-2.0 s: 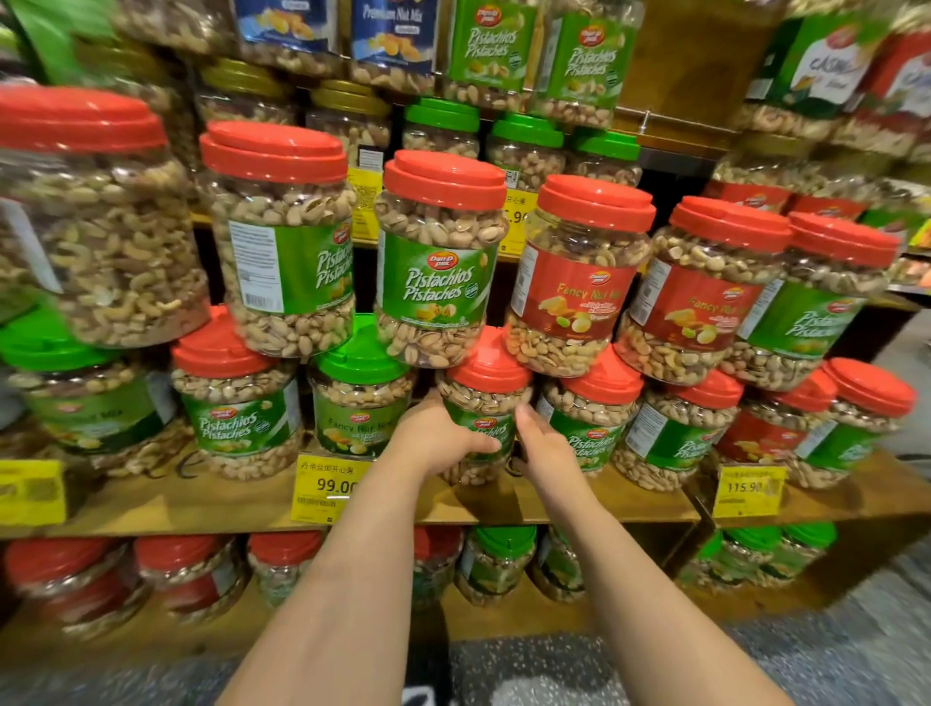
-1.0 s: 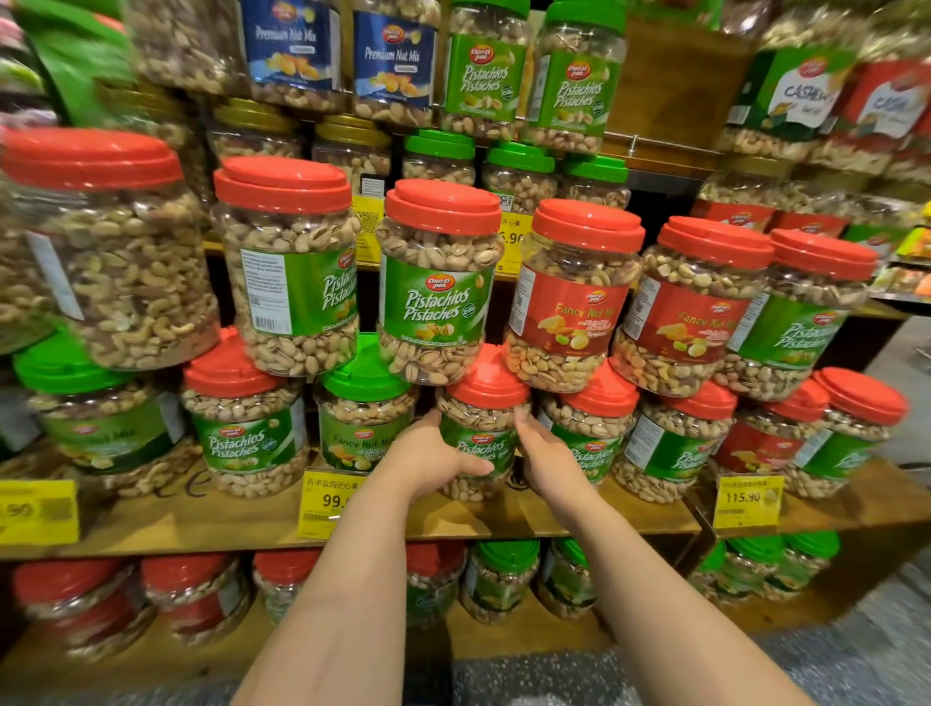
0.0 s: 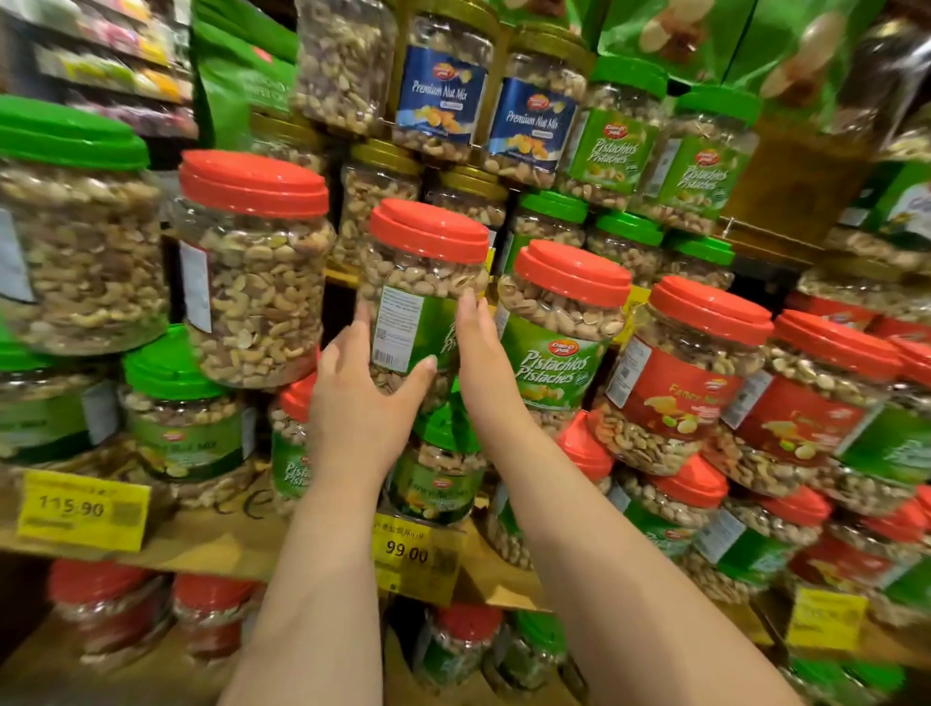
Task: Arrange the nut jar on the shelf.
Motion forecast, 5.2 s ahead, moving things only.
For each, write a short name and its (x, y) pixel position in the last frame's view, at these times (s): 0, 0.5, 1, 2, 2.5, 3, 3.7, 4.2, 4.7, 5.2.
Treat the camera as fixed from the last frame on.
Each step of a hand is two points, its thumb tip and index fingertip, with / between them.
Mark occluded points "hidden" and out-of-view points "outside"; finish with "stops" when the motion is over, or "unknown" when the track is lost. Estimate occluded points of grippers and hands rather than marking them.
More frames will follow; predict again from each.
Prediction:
red-lid pistachio jar with green label: (294, 444) (294, 444) (294, 444) (294, 444) (294, 444) (294, 444) (294, 444) (294, 444) (294, 444) (324, 445)
left hand: (428, 355)/(355, 297) (388, 327)/(349, 303) (346, 308)/(373, 316) (323, 384)/(350, 407) (405, 503)/(383, 428) (407, 513)/(385, 429) (397, 523)/(389, 429) (397, 523)/(389, 432) (272, 482)/(280, 487) (289, 459)/(264, 394)
right hand: (459, 299)/(464, 291) (460, 309)/(477, 297) (464, 335)/(470, 321) (530, 445)/(482, 448) (492, 458)/(495, 448) (481, 454)/(484, 445) (476, 487)/(463, 490) (474, 477)/(477, 471) (453, 473)/(425, 474) (335, 442)/(387, 419)

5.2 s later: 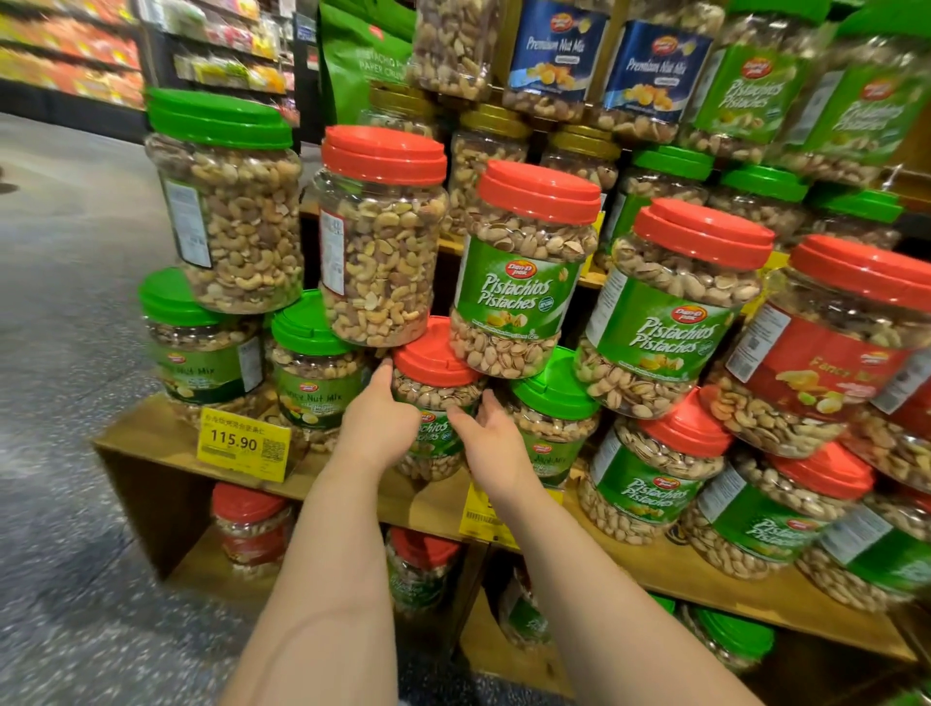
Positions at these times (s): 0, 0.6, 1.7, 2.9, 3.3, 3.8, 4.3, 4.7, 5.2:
red-lid pistachio jar with green label: (432, 403) (432, 399) (413, 402) stops
left hand: (404, 412)/(381, 354) (408, 406)/(386, 356) (429, 432)/(380, 376) (327, 164)/(308, 190) (284, 148)/(313, 205) (246, 127)/(347, 197) (279, 130)/(360, 188) (276, 128)/(351, 187) (230, 119)/(342, 191)
right hand: (445, 400)/(489, 383) (441, 407)/(486, 384) (448, 403)/(477, 376) (424, 226)/(439, 223) (409, 239)/(430, 220) (413, 202)/(440, 234) (396, 229)/(383, 230) (426, 221)/(421, 243) (422, 226)/(435, 230)

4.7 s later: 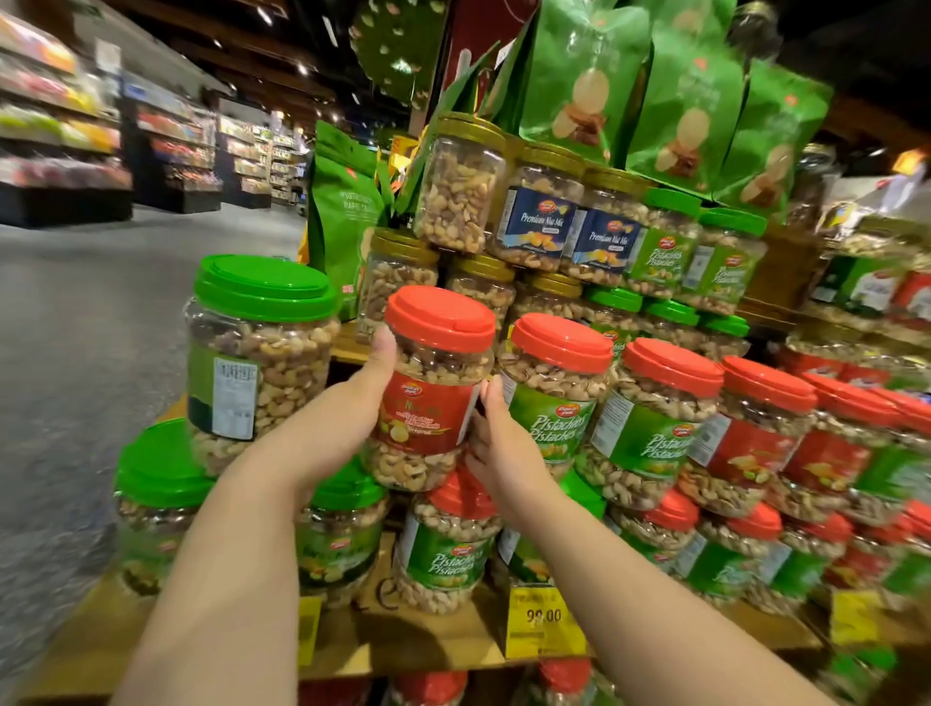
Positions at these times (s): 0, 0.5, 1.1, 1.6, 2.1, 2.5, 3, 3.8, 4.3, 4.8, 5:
green-lid nut mix jar with green label: (259, 367) (259, 367) (259, 367) (259, 367) (256, 373) (263, 375) (262, 371) (262, 371) (272, 351) stops
left hand: (386, 321)/(406, 346) (372, 329)/(389, 347) (361, 314)/(401, 349) (80, 291)/(160, 322) (77, 318)/(201, 340) (61, 302)/(178, 333) (77, 324)/(203, 368) (91, 311)/(203, 376) (171, 268)/(213, 376) (688, 265)/(583, 338) (695, 209)/(607, 283)
right hand: (484, 376)/(459, 385) (481, 380)/(469, 372) (506, 399)/(492, 373) (324, 423)/(331, 385) (271, 383)/(320, 351) (302, 381)/(322, 358) (304, 371)/(310, 359) (317, 374)/(332, 363) (398, 404)/(372, 428) (690, 349)/(623, 378) (787, 328)/(702, 356)

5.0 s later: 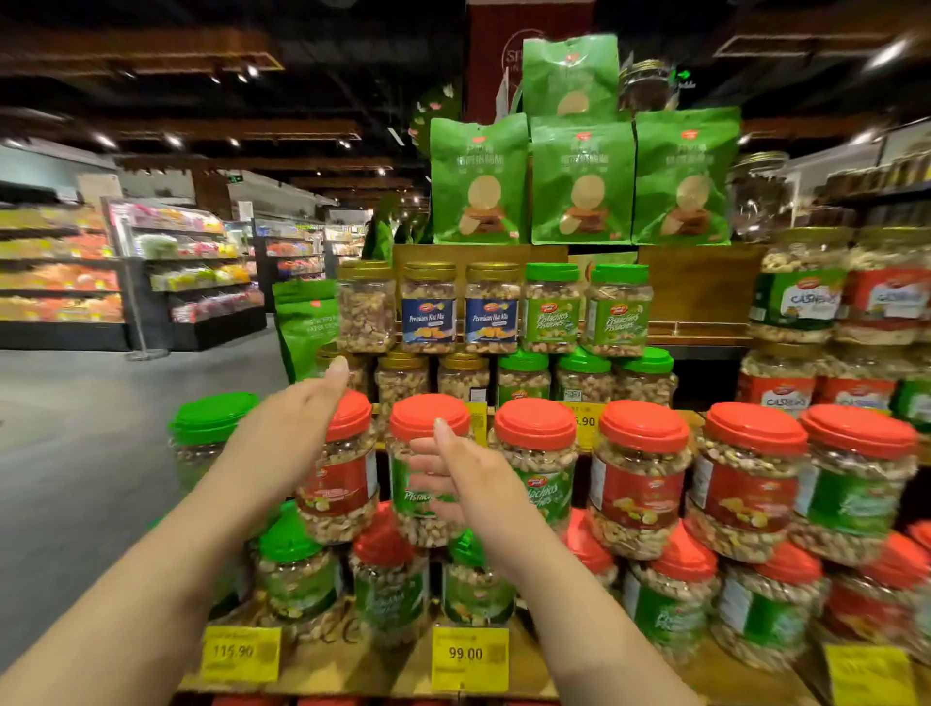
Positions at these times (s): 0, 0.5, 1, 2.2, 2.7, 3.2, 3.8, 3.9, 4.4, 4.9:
gold-lid nut jar with blue label: (346, 371) (346, 371) (346, 371) (346, 371) (346, 371) (337, 390) (335, 387) (334, 386) (333, 384) (327, 383)
left hand: (341, 359)/(349, 397) (378, 314)/(382, 349) (314, 282)/(301, 322) (332, 331)/(339, 332) (337, 334)/(342, 335) (332, 339)/(340, 341) (329, 323)/(339, 347) (328, 322)/(338, 348) (322, 319)/(331, 349) (317, 305)/(340, 343)
right hand: (436, 419)/(406, 441) (545, 353)/(516, 375) (475, 332)/(452, 357) (344, 338)/(353, 381) (343, 334)/(342, 376) (339, 341)/(353, 371) (339, 335)/(360, 364) (342, 338)/(348, 376) (332, 338)/(347, 375) (323, 348)/(368, 359)

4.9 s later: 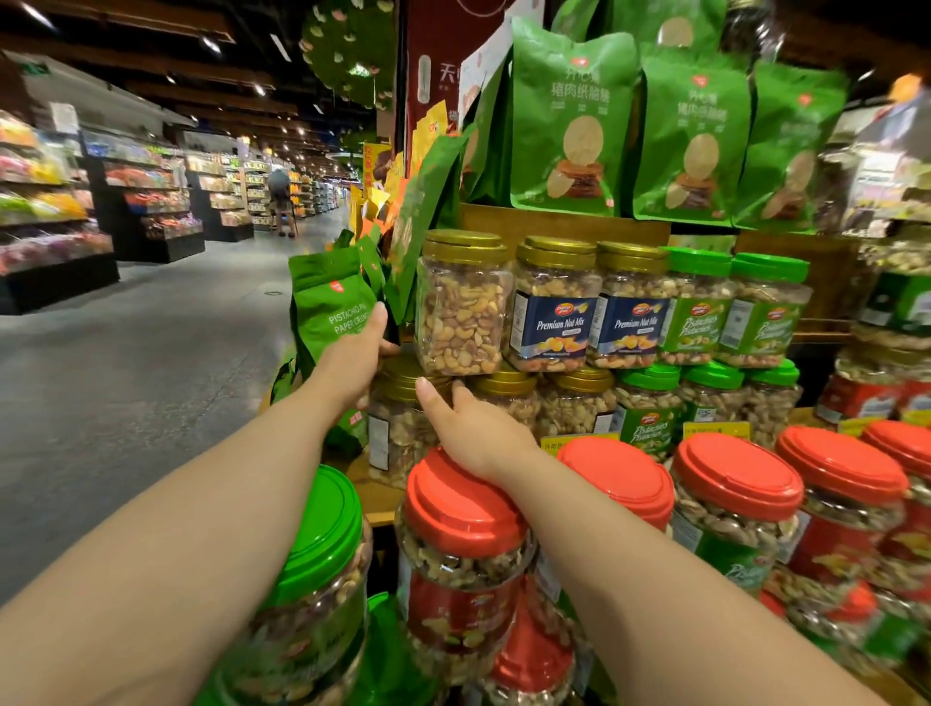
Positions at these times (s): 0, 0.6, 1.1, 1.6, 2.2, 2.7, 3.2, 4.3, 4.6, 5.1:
gold-lid nut jar with blue label: (403, 422) (409, 423) (404, 423) (399, 423) (409, 421) (408, 421) (409, 421) (401, 378) stops
gold-lid nut jar with blue label: (505, 397) (505, 397) (505, 397) (505, 397) (505, 397) (505, 397) (505, 397) (505, 397) (505, 397) (505, 423)
left hand: (380, 299)/(408, 356) (385, 291)/(410, 353) (382, 307)/(384, 354) (386, 312)/(378, 363) (377, 294)/(376, 377) (392, 315)/(384, 356) (364, 324)/(360, 304) (429, 323)/(412, 312) (410, 283)/(392, 305) (523, 375)/(491, 404)
right hand: (421, 377)/(456, 380) (418, 378)/(453, 379) (419, 376)/(437, 423) (416, 376)/(443, 397) (390, 399)/(447, 394) (398, 396)/(446, 385) (419, 385)/(442, 391) (517, 354)/(501, 330) (560, 366)/(554, 388) (555, 402)/(545, 415)

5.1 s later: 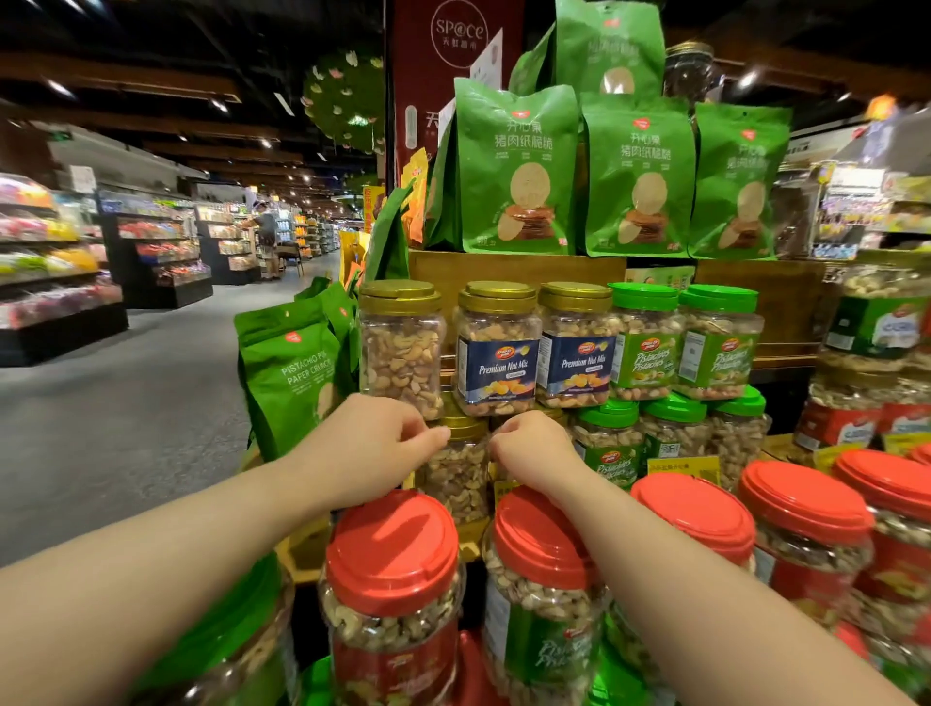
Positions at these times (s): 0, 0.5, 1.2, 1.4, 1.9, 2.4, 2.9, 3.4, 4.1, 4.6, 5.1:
left hand: (452, 424)/(424, 455) (431, 469)/(423, 444) (407, 470)/(430, 449) (408, 471)/(430, 446) (410, 469)/(424, 445) (416, 467)/(426, 459) (409, 467)/(425, 455) (408, 471)/(424, 452) (415, 475)/(411, 464) (428, 451)/(422, 434) (399, 446)/(413, 454)
right hand: (502, 446)/(494, 459) (501, 444)/(488, 426) (490, 459)/(487, 443) (489, 456)/(486, 440) (492, 448)/(486, 444) (481, 456)/(477, 452) (493, 449)/(484, 449) (481, 453)/(477, 463) (489, 451)/(483, 466) (472, 460)/(486, 436) (470, 456)/(492, 435)

